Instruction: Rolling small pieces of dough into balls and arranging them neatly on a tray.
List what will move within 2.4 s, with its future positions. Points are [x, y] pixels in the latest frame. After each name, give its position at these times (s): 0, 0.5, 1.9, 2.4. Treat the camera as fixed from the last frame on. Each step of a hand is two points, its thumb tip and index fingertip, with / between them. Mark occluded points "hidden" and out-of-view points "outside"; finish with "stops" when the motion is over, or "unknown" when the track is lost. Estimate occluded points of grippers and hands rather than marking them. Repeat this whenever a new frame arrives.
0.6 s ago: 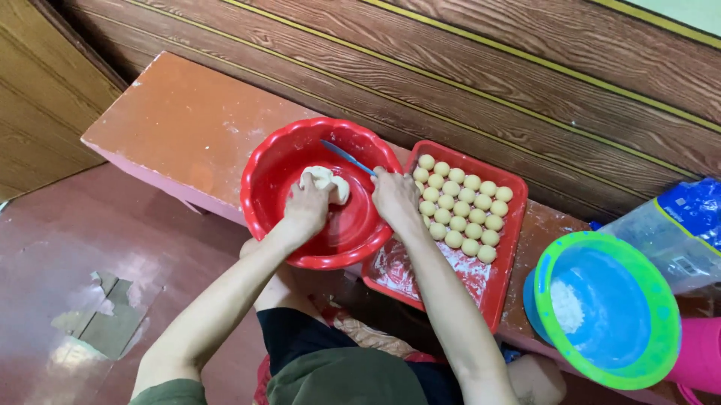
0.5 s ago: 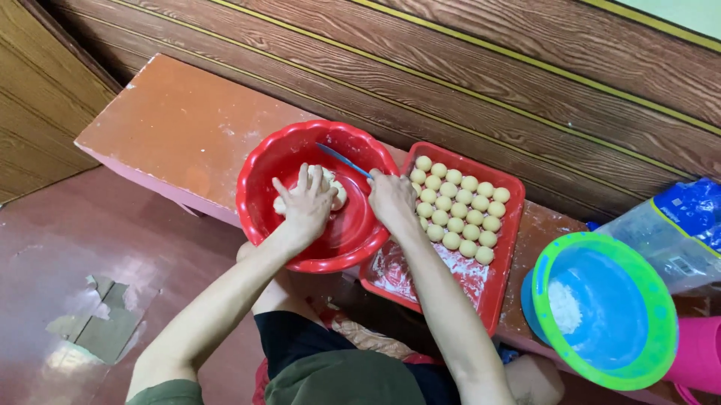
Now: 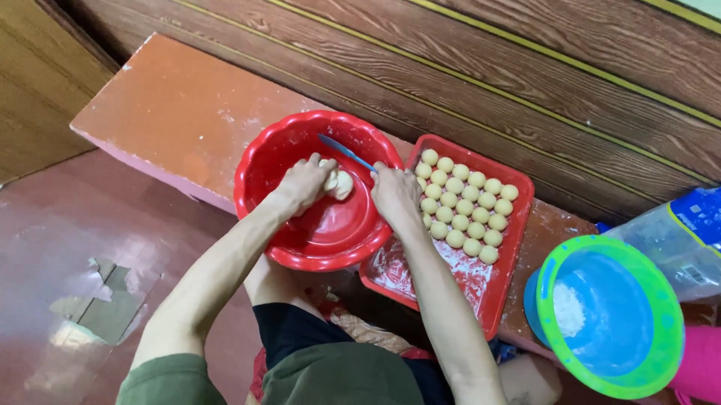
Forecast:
lump of white dough: [332, 181] [338, 199] [339, 204] [338, 231]
blue knife: [349, 154] [357, 141] [355, 141] [351, 144]
left hand: [324, 197]/[330, 170] [347, 189]/[345, 180] [350, 227]/[344, 181] [337, 252]/[349, 207]

